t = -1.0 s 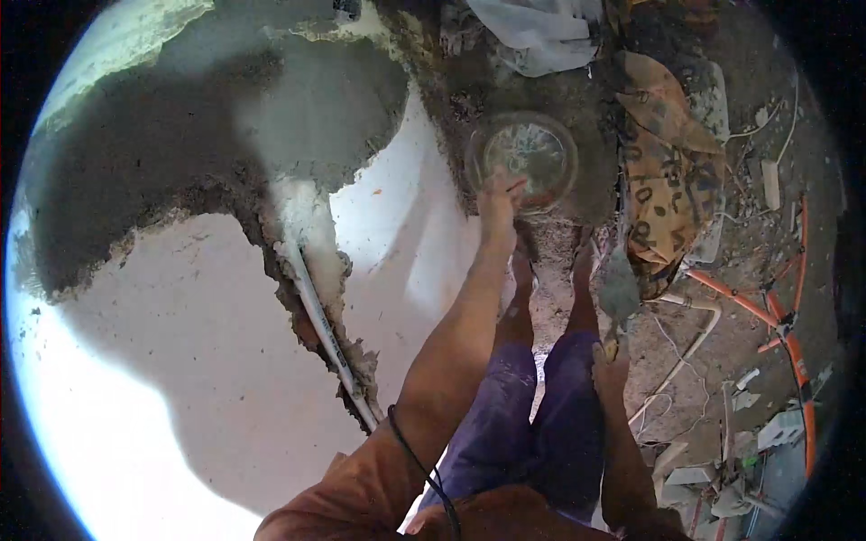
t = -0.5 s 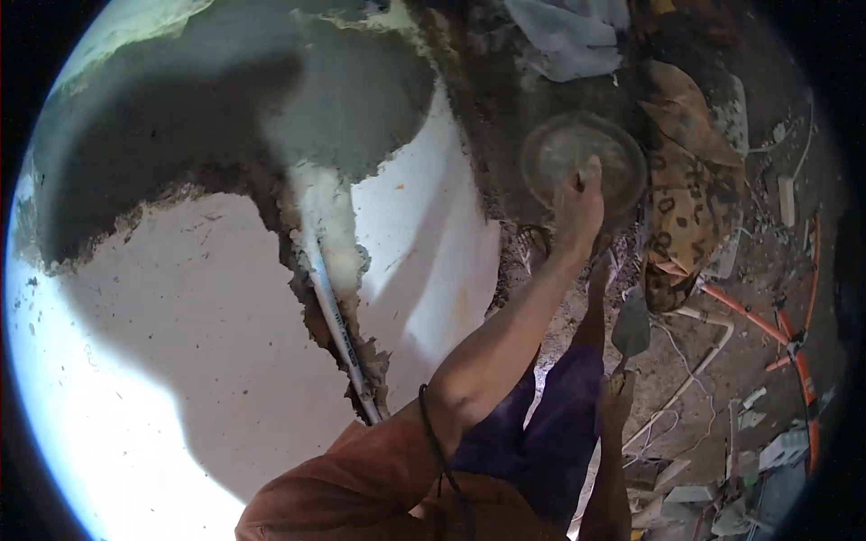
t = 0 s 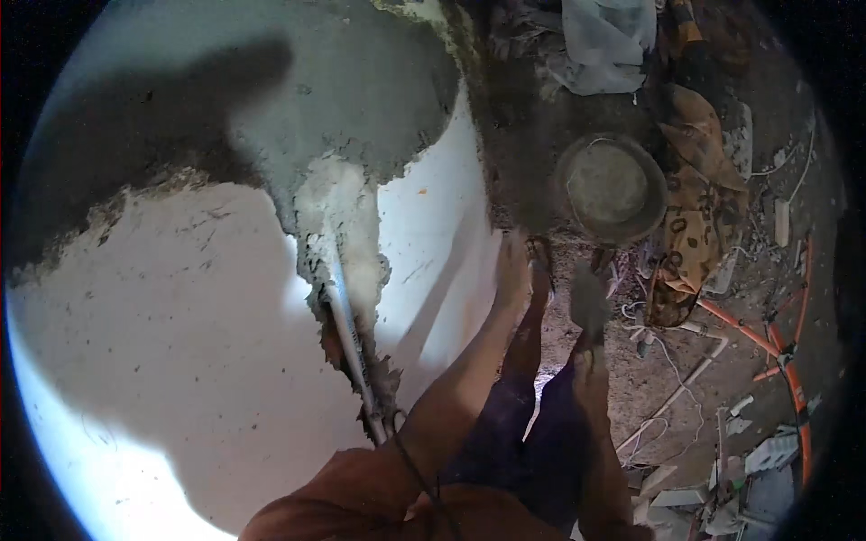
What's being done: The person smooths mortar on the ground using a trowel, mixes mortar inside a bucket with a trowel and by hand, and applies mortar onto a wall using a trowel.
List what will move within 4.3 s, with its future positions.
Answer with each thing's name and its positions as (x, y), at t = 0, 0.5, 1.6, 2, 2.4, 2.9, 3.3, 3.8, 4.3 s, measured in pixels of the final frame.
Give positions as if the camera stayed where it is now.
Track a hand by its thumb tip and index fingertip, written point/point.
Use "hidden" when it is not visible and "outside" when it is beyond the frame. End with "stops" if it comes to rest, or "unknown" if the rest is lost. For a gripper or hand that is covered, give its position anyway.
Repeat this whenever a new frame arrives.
steel trowel with yellowish handle: (589, 306) (533, 126) (513, 135) (535, 176) (660, 223) (629, 227) (526, 148) (467, 138) (476, 140)
left hand: (527, 242)/(531, 245) (541, 375)/(524, 350) (515, 381)/(521, 356) (526, 375)/(533, 354) (529, 372)/(532, 356) (526, 374)/(529, 357) (523, 379)/(528, 360) (518, 385)/(524, 370) (514, 380)/(523, 362)
right hand: (582, 355)/(590, 348) (521, 158)/(532, 145) (515, 153)/(511, 155) (551, 231)/(542, 231) (645, 280)/(648, 268) (619, 267)/(638, 257) (541, 177)/(532, 189) (491, 158)/(485, 158) (498, 171)/(491, 174)

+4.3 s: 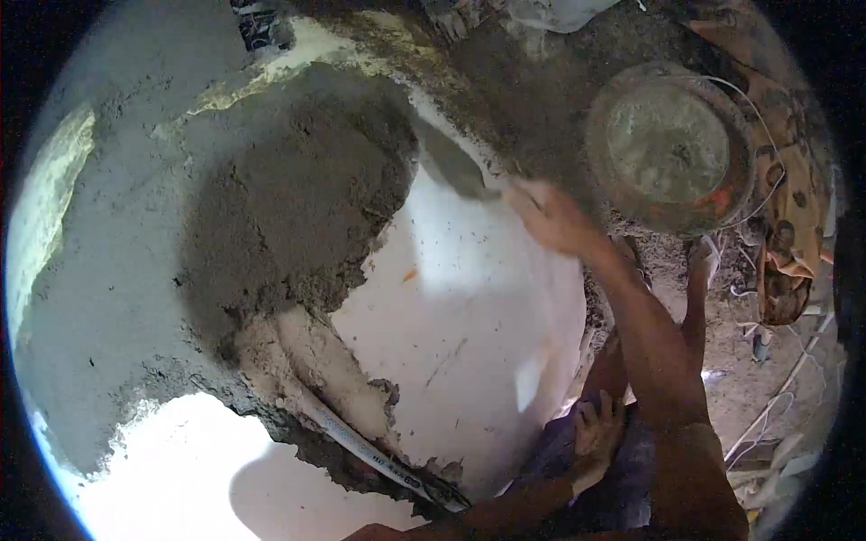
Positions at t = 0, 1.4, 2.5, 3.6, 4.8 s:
steel trowel with yellowish handle: (457, 166) (420, 230) (416, 318) (695, 165) (666, 181)
left hand: (606, 420)/(615, 397) (614, 432)/(619, 413) (619, 412)/(621, 398) (614, 406)/(617, 390) (618, 385)/(607, 352)
right hand: (500, 197)/(499, 198) (466, 266)/(466, 268) (475, 343)/(476, 334) (668, 218)/(672, 210) (693, 459)/(698, 451)

